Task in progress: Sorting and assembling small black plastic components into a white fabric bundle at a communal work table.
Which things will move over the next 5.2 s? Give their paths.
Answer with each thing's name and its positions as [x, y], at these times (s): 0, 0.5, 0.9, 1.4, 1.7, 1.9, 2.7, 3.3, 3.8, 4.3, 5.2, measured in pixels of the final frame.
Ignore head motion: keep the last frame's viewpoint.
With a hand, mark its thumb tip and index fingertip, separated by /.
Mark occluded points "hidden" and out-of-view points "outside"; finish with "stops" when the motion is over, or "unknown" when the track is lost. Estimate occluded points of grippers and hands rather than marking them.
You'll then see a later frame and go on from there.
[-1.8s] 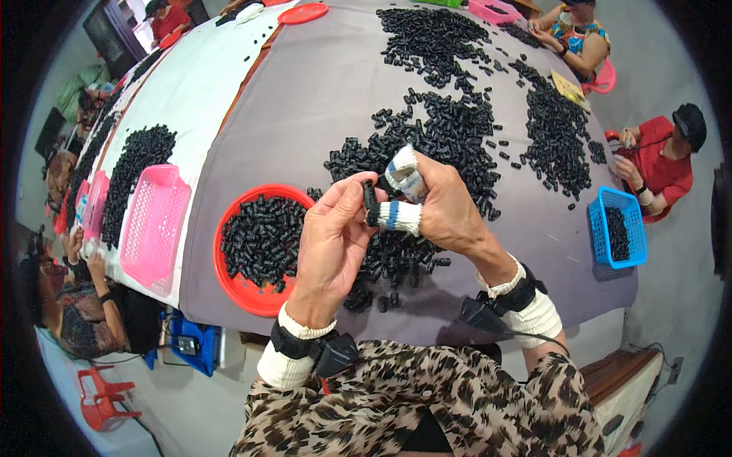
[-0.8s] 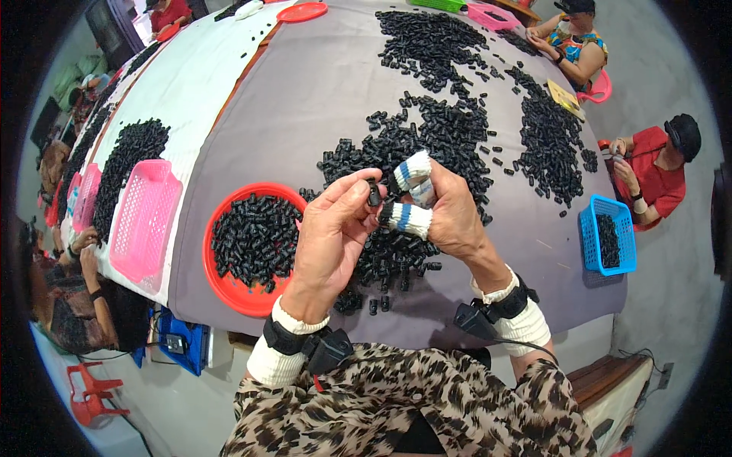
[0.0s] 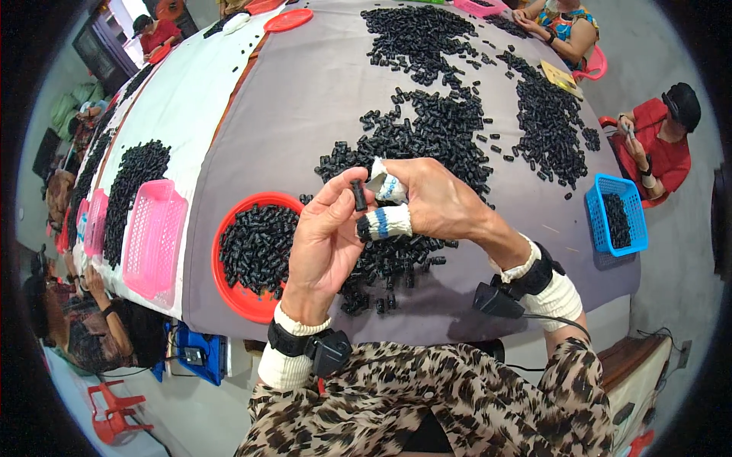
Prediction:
small metal trimming blade: [375, 183] [369, 188] [371, 192] [377, 190] [376, 193] [375, 195] [382, 185] [380, 191] [373, 195] [373, 201] [435, 178]
small black plastic cylinder: [359, 195] [363, 202] [366, 207] [370, 208] [371, 211] [371, 211] [371, 201] [373, 207] [369, 211] [370, 215] hidden
left hand: [341, 190]/[359, 169] [348, 191]/[364, 173] [352, 195]/[365, 178] [355, 197]/[368, 180] [358, 196]/[370, 181] [357, 196]/[372, 180] [361, 198]/[370, 180] [351, 194]/[370, 181] [353, 199]/[368, 182] [354, 198]/[368, 185] [297, 227]/[298, 217]
right hand: [368, 223]/[380, 195] [366, 225]/[372, 195] [364, 224]/[384, 202] [374, 233]/[382, 201] [375, 232]/[381, 202] [375, 231]/[378, 202] [376, 228]/[390, 201] [380, 231]/[393, 205] [373, 230]/[387, 209] [378, 228]/[384, 210] [442, 190]/[446, 194]

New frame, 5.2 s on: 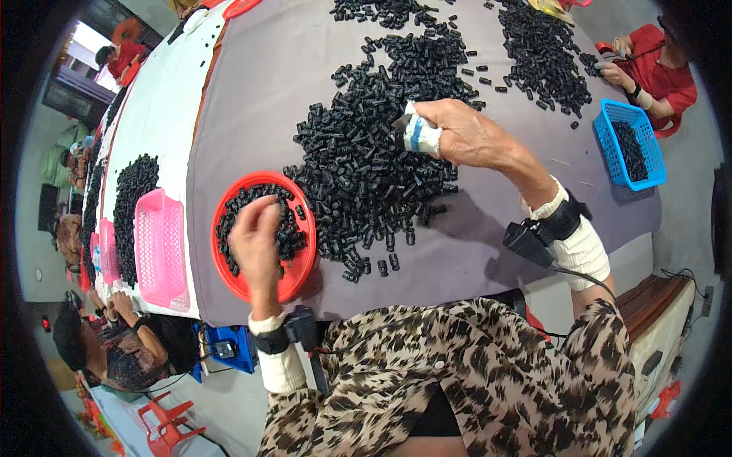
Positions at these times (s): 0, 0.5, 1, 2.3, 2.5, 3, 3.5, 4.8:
small metal trimming blade: [401, 122] [408, 144] [334, 138] [334, 124] [329, 123] [319, 116] [307, 139] [318, 159]
small black plastic cylinder: hidden hidden [316, 164] [306, 149] [302, 148] [283, 167] [296, 167] [316, 176]
left hand: [273, 208]/[272, 198] [374, 189]/[366, 181] [303, 176]/[303, 164] [289, 156]/[304, 146] [287, 156]/[303, 138] [260, 165]/[280, 138] [274, 169]/[287, 139] [291, 168]/[307, 143]
right hand: [412, 133]/[420, 137] [420, 161]/[421, 160] [333, 165]/[332, 155] [317, 161]/[303, 134] [305, 159]/[297, 127] [304, 170]/[312, 142] [302, 190]/[324, 149] [319, 196]/[321, 163]

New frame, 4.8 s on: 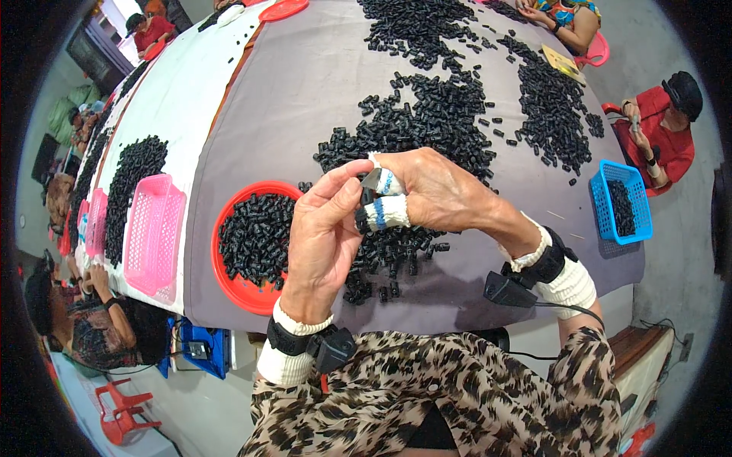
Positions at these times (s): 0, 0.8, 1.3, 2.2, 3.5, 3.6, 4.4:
small metal trimming blade: [371, 179] [379, 176] [377, 182] [386, 170] [379, 180] [379, 181] [381, 186]
small black plastic cylinder: [367, 194] [374, 195] [374, 199] [377, 188] [377, 197] stops
left hand: [349, 182]/[365, 163] [358, 182]/[371, 161] [358, 184]/[371, 164] [376, 185]/[377, 164] [363, 187]/[373, 165] [364, 187]/[372, 166] [367, 190]/[376, 172]
right hand: [367, 213]/[370, 184] [377, 220]/[380, 186] [375, 219]/[373, 186] [380, 211]/[394, 185] [374, 218]/[393, 193] [374, 218]/[394, 193] [379, 221]/[391, 199]

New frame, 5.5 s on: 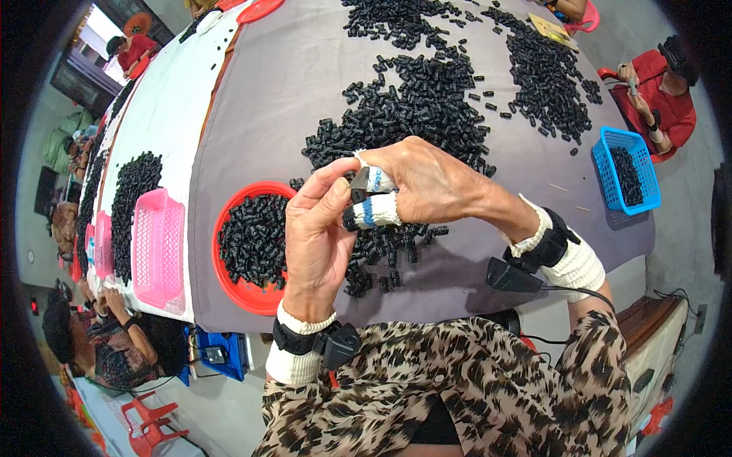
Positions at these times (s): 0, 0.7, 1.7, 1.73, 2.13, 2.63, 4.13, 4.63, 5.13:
small metal trimming blade: [359, 179] [365, 166] [361, 177] [361, 177] [362, 174] [362, 175] [347, 166] [348, 177] [349, 177]
small black plastic cylinder: [356, 193] [356, 185] [357, 192] [358, 192] [354, 189] [356, 190] [334, 191] [346, 194] [344, 193]
left hand: [341, 183]/[350, 159] [351, 176]/[354, 154] [338, 175]/[353, 157] [338, 175]/[352, 157] [332, 178]/[350, 158] [336, 177]/[351, 157] [315, 182]/[327, 168] [323, 181]/[340, 164] [321, 180]/[341, 166]
right hand: [360, 214]/[375, 189] [362, 205]/[378, 178] [365, 207]/[376, 187] [364, 207]/[375, 187] [363, 213]/[380, 189] [367, 209]/[380, 187] [347, 199]/[365, 171] [349, 218]/[368, 186] [350, 219]/[363, 188]

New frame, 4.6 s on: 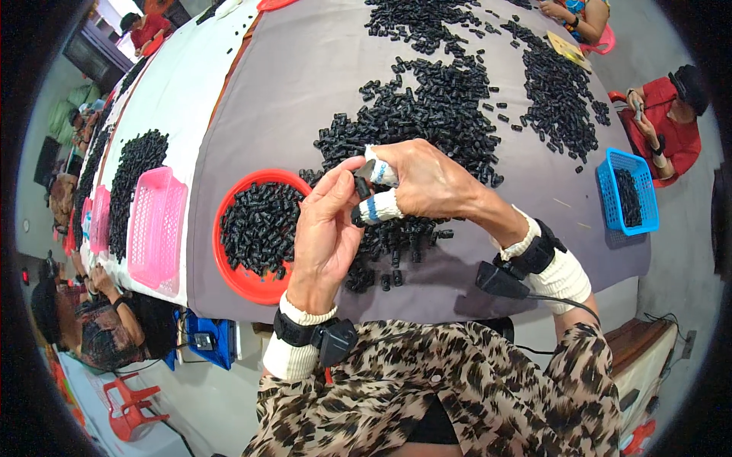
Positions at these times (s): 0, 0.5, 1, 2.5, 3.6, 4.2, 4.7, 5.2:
small metal trimming blade: [365, 170] [366, 171] [380, 160] [388, 143] [399, 151] [413, 148] [371, 149] [362, 156]
small black plastic cylinder: [361, 187] [360, 186] [300, 194] hidden hidden hidden hidden hidden
left hand: [340, 172]/[357, 158] [339, 170]/[359, 159] [273, 182]/[281, 172] [356, 175]/[358, 161] [357, 156]/[363, 135] [360, 168]/[372, 138] [343, 165]/[353, 140] [344, 162]/[353, 142]
right hand: [363, 211]/[383, 182] [364, 212]/[378, 183] [377, 188]/[393, 173] [380, 174]/[379, 159] [375, 186]/[387, 156] [388, 189]/[414, 159] [361, 191]/[387, 162] [358, 194]/[371, 159]

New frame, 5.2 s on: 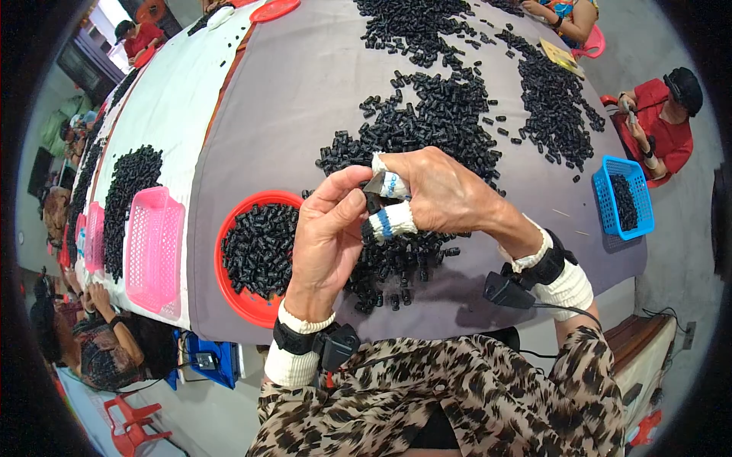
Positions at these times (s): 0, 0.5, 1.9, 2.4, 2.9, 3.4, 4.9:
small metal trimming blade: [374, 184] [382, 189] [386, 199] [388, 184] [397, 171] [385, 189] [379, 206]
left hand: [358, 193]/[364, 170] [363, 194]/[371, 173] [356, 191]/[367, 170] [380, 196]/[380, 174] [362, 189]/[373, 169] [366, 194]/[375, 175] [354, 197]/[359, 178]
right hand: [373, 224]/[382, 187] [382, 220]/[395, 192] [385, 227]/[398, 207] [388, 214]/[406, 192] [393, 205]/[405, 186] [383, 229]/[399, 198] [387, 232]/[398, 211]

